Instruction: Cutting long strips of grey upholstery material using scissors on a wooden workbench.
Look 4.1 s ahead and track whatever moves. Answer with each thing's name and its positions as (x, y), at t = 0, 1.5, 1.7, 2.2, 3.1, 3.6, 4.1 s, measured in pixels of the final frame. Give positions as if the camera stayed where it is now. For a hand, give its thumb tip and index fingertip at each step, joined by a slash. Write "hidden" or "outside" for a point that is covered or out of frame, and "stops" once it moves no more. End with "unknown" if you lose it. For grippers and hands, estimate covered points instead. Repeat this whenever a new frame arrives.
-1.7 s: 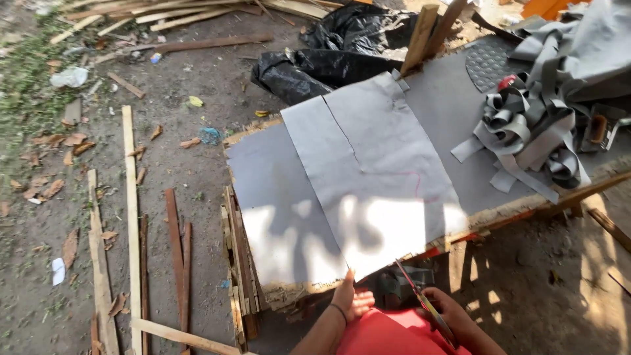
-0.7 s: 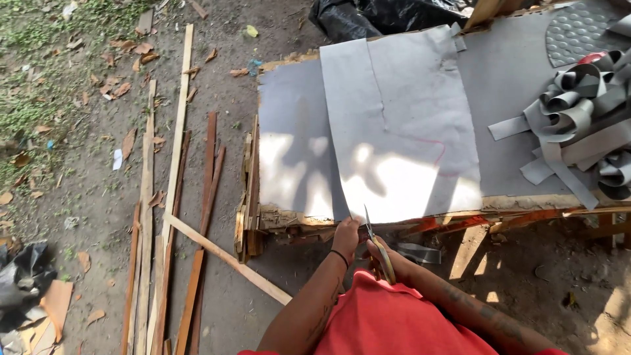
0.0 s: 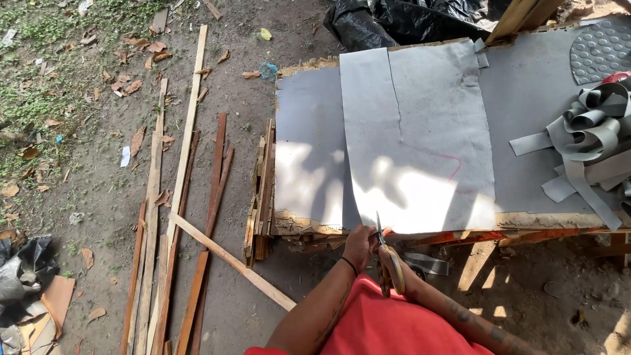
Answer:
scissors with brass handles: (384, 248) (374, 236) (371, 231) (366, 215) (366, 233) (357, 227) (352, 216)
grey upholstery sheet: (418, 140) (418, 149) (417, 153) (421, 157) (417, 158) (408, 151) (407, 158)
left hand: (373, 226)/(372, 234) (364, 243)/(369, 244) (362, 250)/(364, 250) (361, 257)/(374, 243) (356, 212)/(347, 216) (351, 210)/(348, 211) (349, 222)/(349, 226)
right hand: (380, 244)/(375, 259) (373, 225)/(369, 234) (370, 217)/(365, 228) (362, 199)/(362, 216) (361, 228)/(357, 238) (354, 221)/(350, 229) (351, 207)/(351, 214)

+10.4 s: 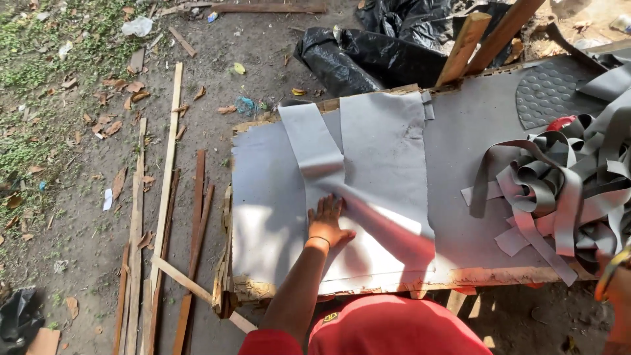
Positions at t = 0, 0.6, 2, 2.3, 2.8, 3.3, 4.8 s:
scissors with brass handles: (611, 271) (398, 335) (312, 331) (307, 340) (312, 324) (317, 290) (299, 315)
grey upholstery sheet: (367, 187) (354, 208) (340, 216) (333, 218) (333, 223) (331, 208) (334, 235)
left hand: (355, 235)/(340, 201) (323, 284)/(315, 259) (305, 298)/(309, 303) (305, 302)/(308, 301) (303, 306)/(300, 318) (295, 328)/(303, 331) (300, 325)/(300, 332)
right hand: (589, 252)/(591, 283) (389, 349)/(393, 324) (300, 328)/(307, 334) (297, 333)/(304, 341) (301, 317)/(310, 316) (306, 283)/(315, 278) (288, 307)/(298, 308)

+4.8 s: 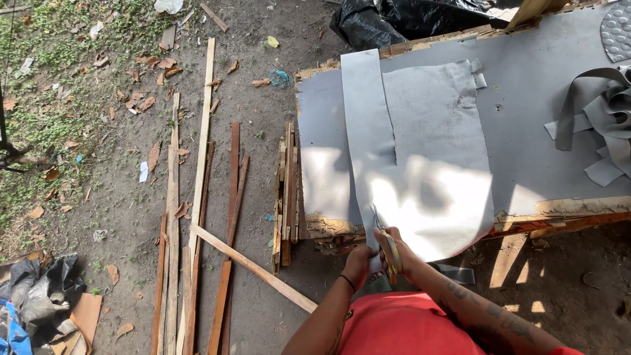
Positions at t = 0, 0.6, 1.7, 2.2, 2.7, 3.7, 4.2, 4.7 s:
scissors with brass handles: (385, 240) (380, 225) (376, 211) (376, 208) (364, 202) (364, 208) (362, 200) (356, 186)
left hand: (381, 254)/(380, 261) (376, 263)/(376, 265) (369, 255)/(361, 259) (362, 187)/(358, 192) (356, 197)/(356, 198) (357, 206)/(358, 208) (357, 213)/(358, 213) (354, 216)/(353, 216)
right hand: (376, 229)/(379, 236) (375, 213)/(379, 222) (365, 197)/(371, 204) (370, 203)/(372, 194) (352, 198)/(360, 184) (357, 203)/(361, 188) (355, 193)/(359, 180) (349, 176)/(352, 163)

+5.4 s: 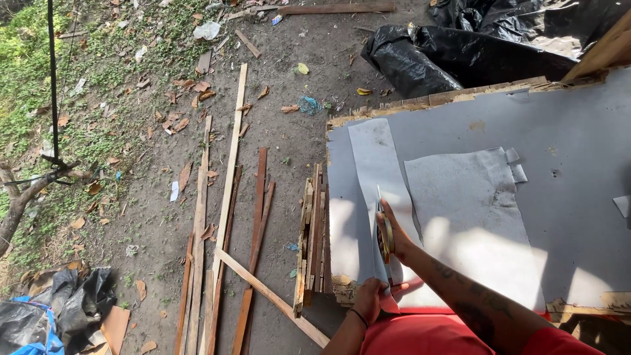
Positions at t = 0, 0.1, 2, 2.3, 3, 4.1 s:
scissors with brass handles: (383, 225) (380, 223) (361, 166) (361, 157) (366, 190) outside
grey upholstery sheet: (452, 229) (450, 227) hidden hidden (456, 203) (445, 232)
long grey upholstery strip: hidden hidden hidden hidden (371, 227) outside
right hand: (377, 212)/(381, 199) (375, 212)/(378, 197) (352, 154)/(358, 148) (353, 145)/(360, 139) (358, 202)/(360, 189) outside

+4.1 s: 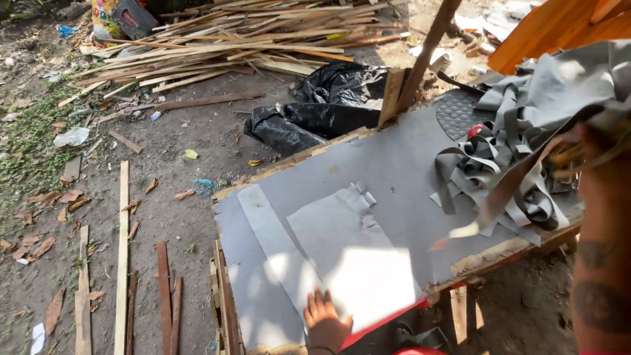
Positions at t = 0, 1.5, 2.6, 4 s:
scissors with brass handles: (570, 158) outside outside (362, 354)
grey upholstery sheet: (337, 261) (338, 230) (339, 218) (339, 235)
long grey upholstery strip: (508, 185) (483, 208) stops
left hand: (353, 315)/(326, 288) (338, 252)/(323, 233) (337, 304)/(329, 305) (337, 322)/(344, 341)
right hand: (572, 122)/(592, 110) outside outside/(411, 352) (354, 349)/(349, 335)

